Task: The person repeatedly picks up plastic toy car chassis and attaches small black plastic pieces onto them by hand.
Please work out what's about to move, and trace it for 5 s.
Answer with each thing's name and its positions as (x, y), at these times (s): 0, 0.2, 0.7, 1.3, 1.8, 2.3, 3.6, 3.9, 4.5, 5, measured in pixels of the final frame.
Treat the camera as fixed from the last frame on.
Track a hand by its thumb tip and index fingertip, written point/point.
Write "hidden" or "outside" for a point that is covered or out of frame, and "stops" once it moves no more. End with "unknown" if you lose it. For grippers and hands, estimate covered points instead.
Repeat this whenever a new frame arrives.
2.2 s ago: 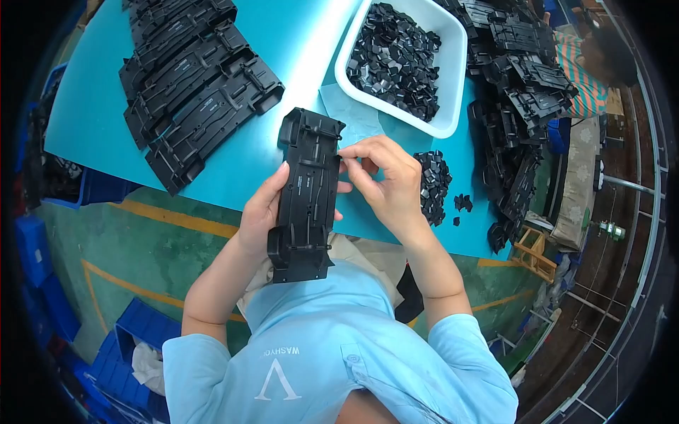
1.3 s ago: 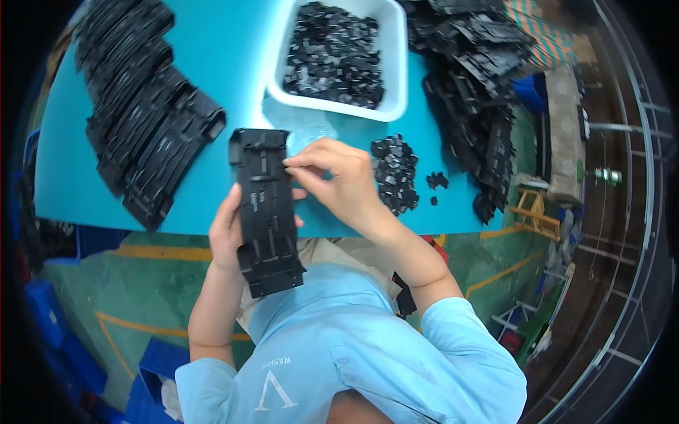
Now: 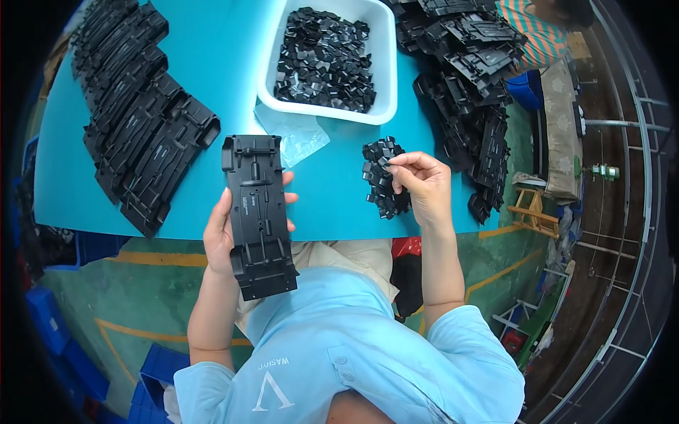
small black plastic piece: (386, 164) (354, 150) (308, 134) (306, 136) (305, 136) (310, 139) (247, 164) (247, 164) stops
left hand: (222, 187)/(271, 166) (226, 185)/(278, 166) (230, 185)/(278, 167) (231, 186)/(278, 166) (233, 185)/(280, 167) (232, 183)/(280, 167) (237, 187)/(284, 181) (237, 188)/(284, 182) stops
right hand: (391, 168)/(391, 161) (360, 153)/(354, 143) (316, 136)/(315, 130) (314, 140)/(311, 133) (313, 139)/(307, 131) (318, 141)/(316, 133) (258, 167)/(251, 160) stops

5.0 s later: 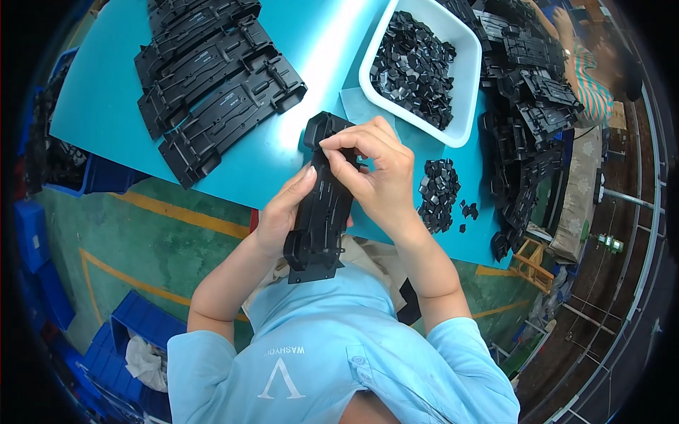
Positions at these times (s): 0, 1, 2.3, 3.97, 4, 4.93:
black toy car chassis: (323, 199) (324, 197) (105, 91) stops
black toy car chassis: (539, 180) (539, 180) (539, 180) (397, 212) (392, 211) (338, 189)
small black plastic piece: hidden hidden hidden (453, 182) (453, 182) (391, 143)
left hand: (307, 166)/(343, 172) (305, 168)/(345, 165) (79, 84)/(87, 78) (292, 207)/(316, 141) (288, 205)/(311, 140) (294, 175)/(317, 141)
right hand: (332, 151)/(327, 143) (371, 176)/(376, 154) (440, 194)/(446, 182) (457, 187)/(461, 177) (454, 187)/(459, 177) (399, 150)/(399, 143)

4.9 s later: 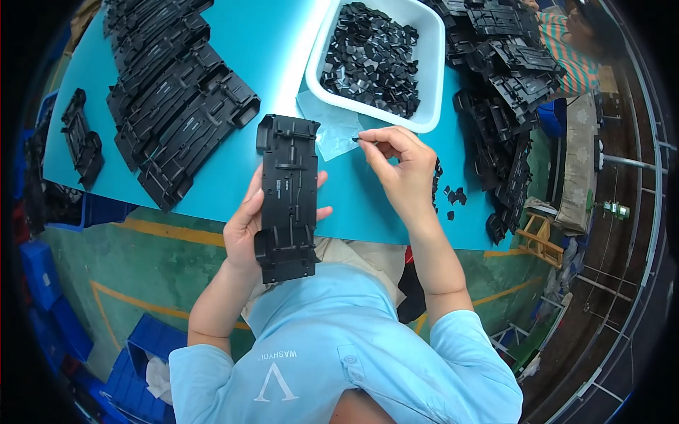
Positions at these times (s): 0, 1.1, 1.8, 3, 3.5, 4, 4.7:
small black plastic piece: (355, 139) (345, 132) (347, 134) (328, 156) (325, 154) stops
right hand: (366, 144)/(364, 137) (351, 139)/(350, 129) (354, 138)/(354, 131) (339, 160)/(339, 147) (336, 157)/(332, 150) (334, 159)/(331, 152) (333, 162)/(327, 153)

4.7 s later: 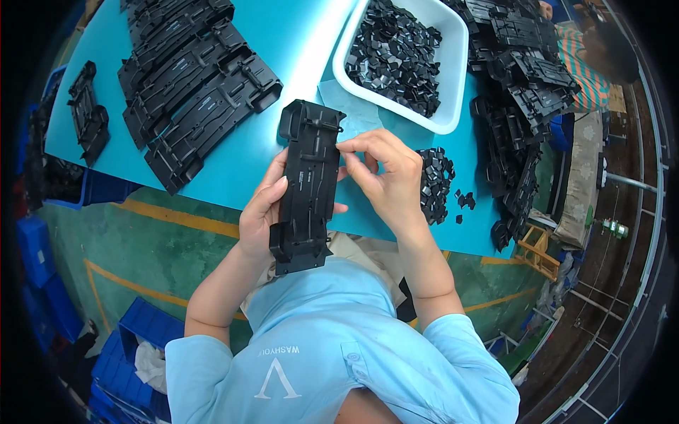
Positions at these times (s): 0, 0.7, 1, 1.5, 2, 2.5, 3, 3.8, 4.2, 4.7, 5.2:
small black plastic piece: hidden (462, 197) (463, 193) (453, 180) (380, 151) (370, 138) (364, 124) (362, 125) (365, 126) (369, 136) (402, 151)
left hand: (283, 176)/(308, 142) (271, 176)/(299, 142) (269, 176)/(296, 143) (269, 173)/(295, 140) (276, 173)/(304, 142) stops
right hand: (349, 156)/(343, 146) (462, 199)/(465, 190) (465, 196)/(470, 188) (459, 183)/(450, 179) (384, 151)/(377, 143) (380, 140)/(373, 126) (373, 131)/(371, 124) (370, 132)/(366, 120) (371, 131)/(368, 121) (378, 138)/(375, 127) (404, 156)/(399, 141)

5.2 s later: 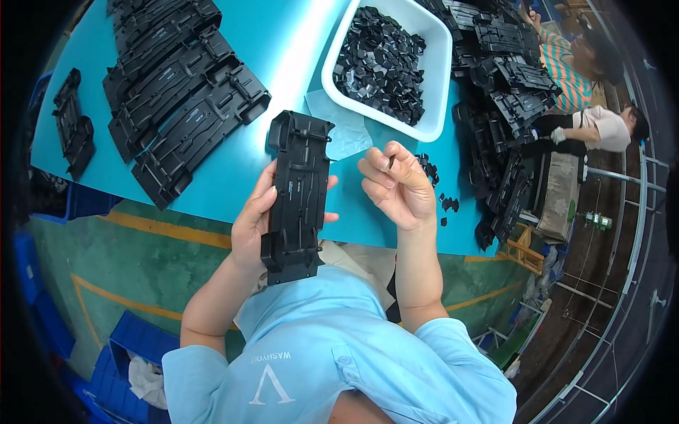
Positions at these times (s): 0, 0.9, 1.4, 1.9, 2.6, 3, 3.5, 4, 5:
black toy car chassis: (296, 196) (299, 197) (299, 198) (301, 200) (301, 200) (300, 196) (298, 196) (298, 201) (77, 120)
small black plastic piece: (392, 161) (294, 148) (294, 149) (292, 152) (293, 158) hidden hidden hidden hidden
left hand: (270, 182)/(293, 150) (274, 187)/(300, 155) (275, 187)/(300, 155) (282, 192)/(307, 163) (285, 194)/(309, 166) (278, 192)/(304, 159) (273, 190)/(299, 156) (278, 194)/(300, 158) (46, 114)/(74, 78)
right hand: (394, 165)/(389, 151) (308, 153)/(300, 144) (308, 154)/(300, 146) (310, 153)/(303, 147) (306, 161)/(310, 155) (331, 170)/(328, 139) (343, 173)/(341, 162) (305, 175)/(308, 159) (435, 184)/(440, 167)

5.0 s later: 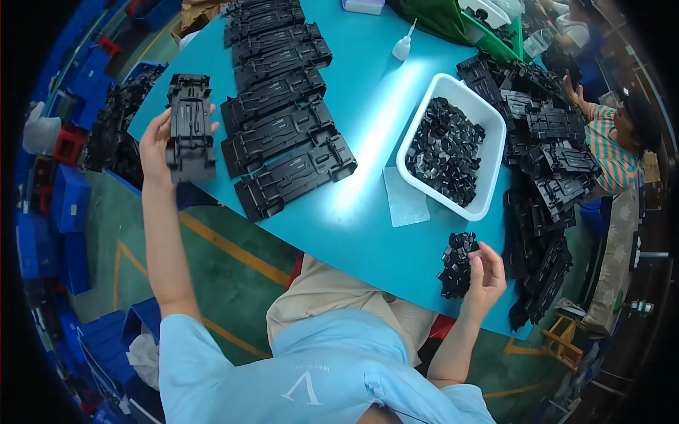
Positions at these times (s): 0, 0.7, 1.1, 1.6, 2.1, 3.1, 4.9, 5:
black toy car chassis: (191, 127) (170, 113) (184, 108) (198, 108) stops
black toy car chassis: (550, 284) (550, 284) (550, 284) (548, 283) (562, 286) (552, 320) (563, 283) (565, 280)
left hand: (168, 109)/(196, 94) (157, 77)/(145, 70) (173, 83)/(163, 73) (218, 113)/(219, 86) (289, 403)/(312, 394) outside/(270, 421) (315, 411)/(337, 392) (316, 412)/(337, 392)
right hand: (474, 259)/(481, 244) (496, 274)/(500, 266) (544, 308)/(549, 303) (527, 297)/(555, 301) (540, 306)/(562, 309) (529, 335)/(547, 328) (542, 303)/(556, 293) (542, 301)/(556, 291)

